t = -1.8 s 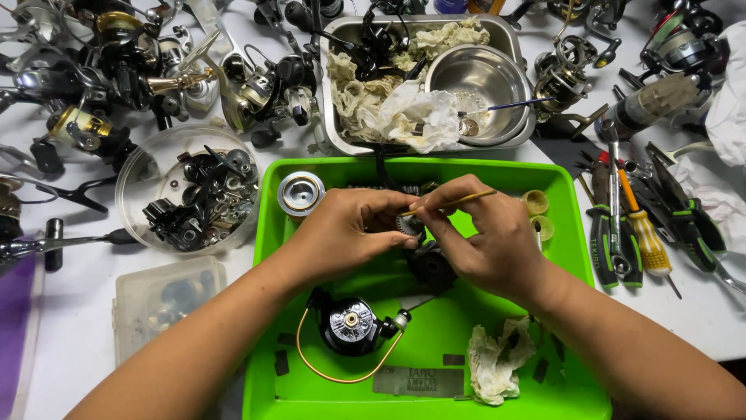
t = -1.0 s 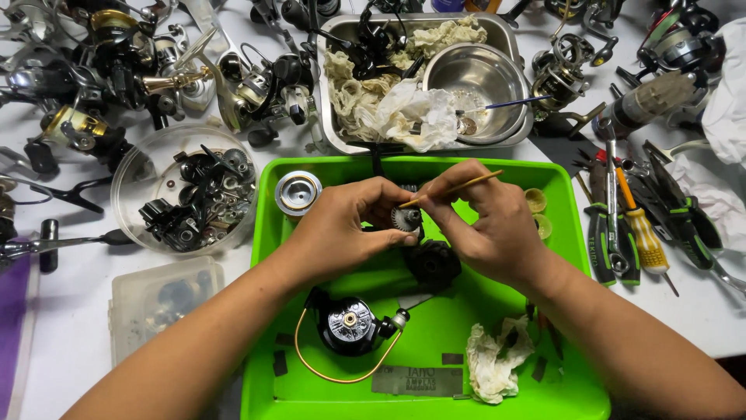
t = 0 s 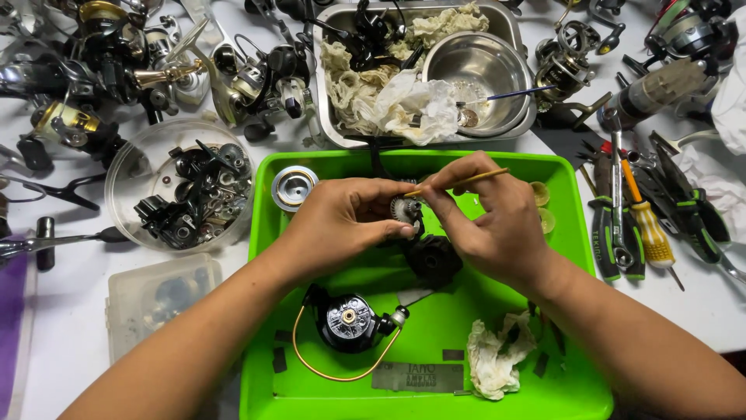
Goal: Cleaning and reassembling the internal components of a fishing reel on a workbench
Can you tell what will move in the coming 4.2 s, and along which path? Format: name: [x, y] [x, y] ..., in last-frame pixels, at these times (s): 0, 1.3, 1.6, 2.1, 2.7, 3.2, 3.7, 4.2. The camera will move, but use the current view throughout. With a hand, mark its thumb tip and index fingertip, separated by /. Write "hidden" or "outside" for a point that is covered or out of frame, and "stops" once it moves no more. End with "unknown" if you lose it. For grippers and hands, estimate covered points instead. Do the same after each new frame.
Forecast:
small metal drive gear: [406, 211] [407, 215] [407, 217] [407, 223] [405, 223] stops
thin wooden stick: [458, 182] [463, 205] [456, 210] [457, 222] [456, 219] [462, 227] [461, 218] [458, 219]
left hand: [412, 233]/[420, 187] [409, 239]/[418, 193] [409, 239]/[418, 194] [413, 245]/[420, 202] [408, 242]/[418, 201] [409, 248]/[423, 210] [407, 246]/[424, 207] [404, 242]/[422, 204]
right hand: [428, 189]/[436, 187] [421, 200]/[432, 200] [417, 204]/[425, 207] [417, 214]/[423, 220] [414, 213]/[422, 219] [417, 221]/[425, 228] [422, 217]/[433, 219] [420, 218]/[431, 222]

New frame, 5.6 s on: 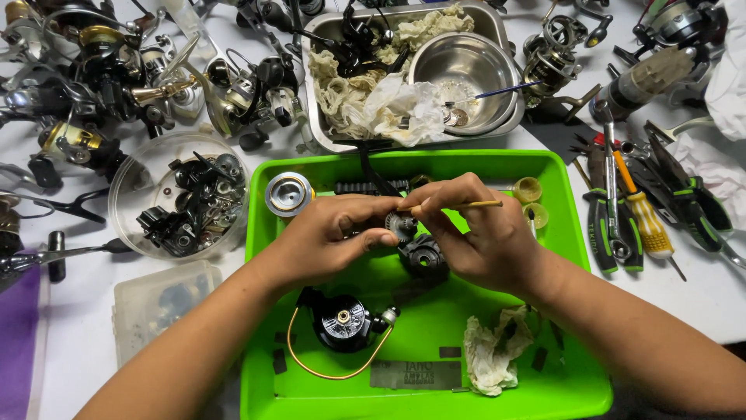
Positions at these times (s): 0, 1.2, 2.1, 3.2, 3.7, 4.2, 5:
thin wooden stick: [452, 207] [452, 206] [455, 219] [460, 205] [455, 222] [458, 211] [452, 229]
right hand: [415, 209]/[424, 210] [417, 208]/[427, 208] [414, 211]/[419, 217] [418, 209]/[433, 207] [412, 216]/[419, 221] [418, 220]/[430, 218] [410, 228]/[420, 233]

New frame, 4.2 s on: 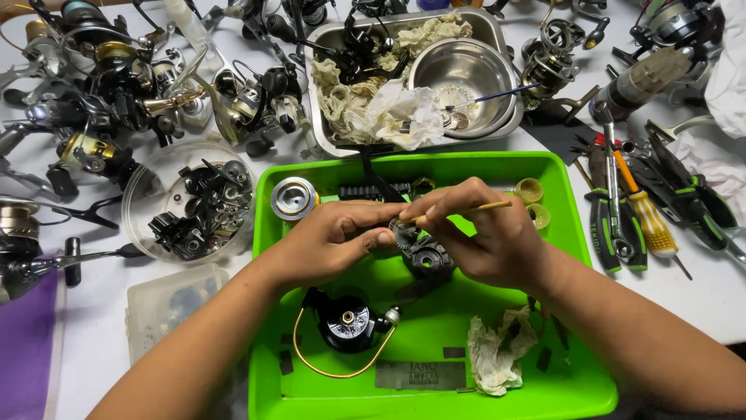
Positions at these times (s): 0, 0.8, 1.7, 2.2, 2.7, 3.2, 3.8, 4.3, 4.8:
small metal drive gear: [403, 231] [402, 231] [405, 226] [401, 222] [395, 211] [399, 216] [400, 220] stops
thin wooden stick: [457, 212] [450, 229] [466, 202] [456, 202] [460, 202] [451, 192] [443, 203] [437, 215] [441, 198]
left hand: [389, 234]/[411, 208] [393, 234]/[416, 207] [398, 240]/[412, 210] [396, 238]/[410, 202] [390, 228]/[394, 190] [395, 236]/[399, 197] [400, 234]/[403, 197] [398, 230]/[409, 201] [396, 225]/[417, 201]
right hand: [418, 221]/[430, 219] [410, 229]/[420, 233] [421, 210]/[436, 209] [417, 206]/[427, 209] [418, 200]/[422, 204] [418, 195]/[422, 192] [409, 205]/[415, 203] [400, 214]/[401, 218] [412, 207]/[410, 207]

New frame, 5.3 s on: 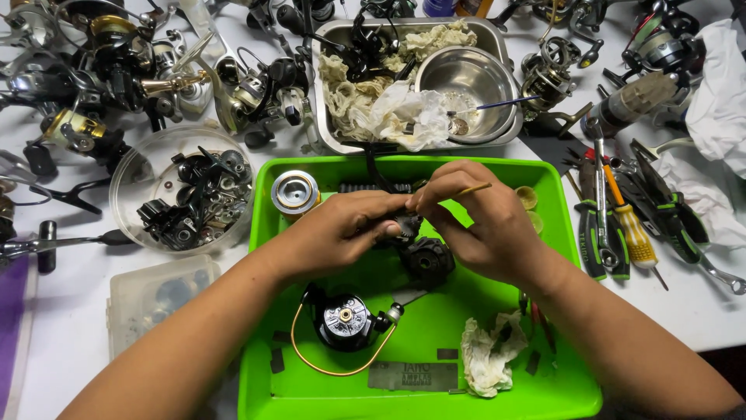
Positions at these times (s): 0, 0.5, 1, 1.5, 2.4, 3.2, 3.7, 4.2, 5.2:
small metal drive gear: [407, 223] [404, 226] [396, 196] [397, 213] [400, 208] [398, 218] [401, 219] [396, 212] [410, 203]
thin wooden stick: [452, 195] [445, 202] [538, 128] [479, 263] [532, 233] [500, 266] stops
crumpled stained tissue: [491, 354] [491, 354] [491, 354] [491, 354] [491, 354] [484, 366] [442, 258] [422, 227] [422, 234]
left hand: [400, 225]/[421, 200] [398, 227]/[422, 204] [394, 218]/[399, 179] [402, 230]/[408, 191] [397, 227]/[403, 181] [397, 237]/[387, 129] [396, 237]/[389, 129] [391, 220]/[343, 108] [402, 212]/[413, 191]
right hand: [420, 205]/[421, 207] [417, 210]/[414, 212] [501, 144]/[502, 119] [480, 293]/[468, 258] [508, 255]/[500, 225] [461, 333]/[472, 329] [444, 244]/[442, 228] [410, 202]/[398, 181] [414, 190]/[405, 184]

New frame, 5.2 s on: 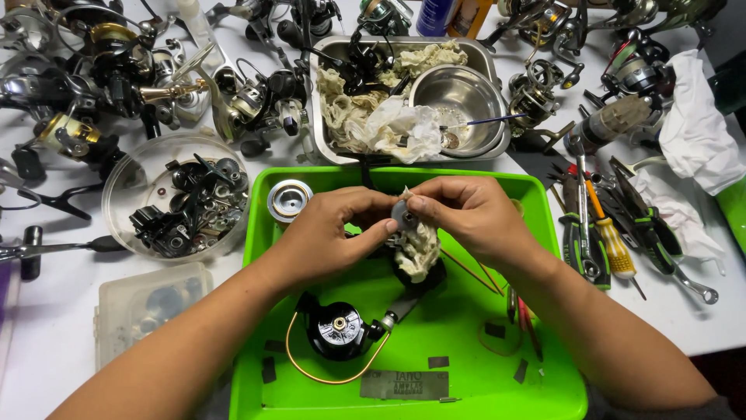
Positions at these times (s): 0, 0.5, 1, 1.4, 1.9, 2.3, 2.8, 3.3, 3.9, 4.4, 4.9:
small metal drive gear: [404, 215] [399, 212] [386, 206] [390, 207] [389, 201] [389, 195] [391, 200] stops
crumpled stained tissue: [416, 245] [419, 243] [406, 243] [424, 237] [412, 234] [414, 235] [416, 239] [406, 248] [393, 247] [379, 245] [376, 253]
left hand: [397, 224]/[408, 204] [392, 222]/[408, 184] [379, 209]/[394, 199] [383, 219]/[387, 205] [377, 205]/[383, 193] [380, 205]/[384, 189] [388, 219]/[390, 190] [383, 208]/[394, 193] [387, 206]/[393, 198] [383, 206]/[387, 203] [381, 215]/[383, 194]
right hand: [408, 202]/[400, 196] [404, 203]/[396, 196] [399, 209]/[390, 192] [400, 204]/[394, 192] [395, 211]/[388, 191] [403, 212]/[405, 194] [398, 216]/[399, 193] [404, 210]/[398, 199] [407, 202]/[398, 198] [398, 204]/[390, 202] [382, 226]/[390, 191]

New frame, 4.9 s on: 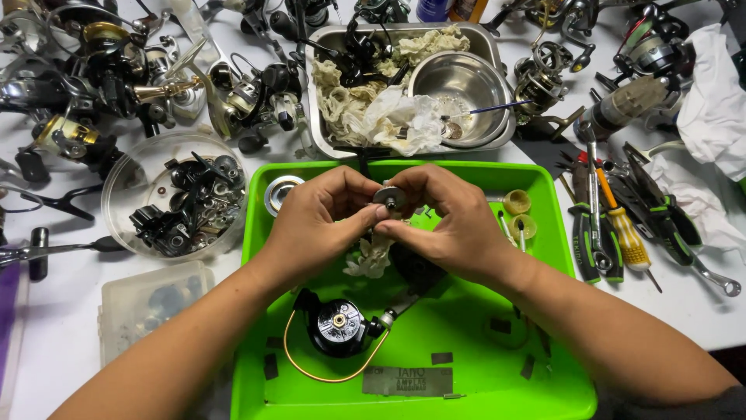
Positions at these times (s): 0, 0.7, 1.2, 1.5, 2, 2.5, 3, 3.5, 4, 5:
small metal drive gear: [389, 199] [389, 198] [390, 202] [391, 203] [392, 207] [388, 199] [383, 188] [367, 181] [369, 182] [393, 204]
crumpled stained tissue: [371, 251] [386, 238] [387, 236] [392, 243] [394, 240] [397, 234] [387, 225] [401, 192] [410, 211] [413, 233]
left hand: [379, 210]/[381, 188] [382, 206]/[387, 189] [380, 207]/[390, 194] [381, 208]/[389, 195] [377, 223]/[393, 207] [382, 204]/[389, 188] [378, 201]/[383, 168] [365, 187]/[366, 153] [367, 187]/[366, 156] [390, 224]/[398, 178]
right hand: [380, 222]/[387, 185] [399, 199]/[389, 189] [398, 207]/[393, 200] [396, 209]/[392, 202] [395, 209]/[398, 210] [403, 191]/[391, 192] [407, 189]/[398, 178] [433, 174]/[428, 149] [434, 180]/[418, 181] [410, 200]/[400, 195]

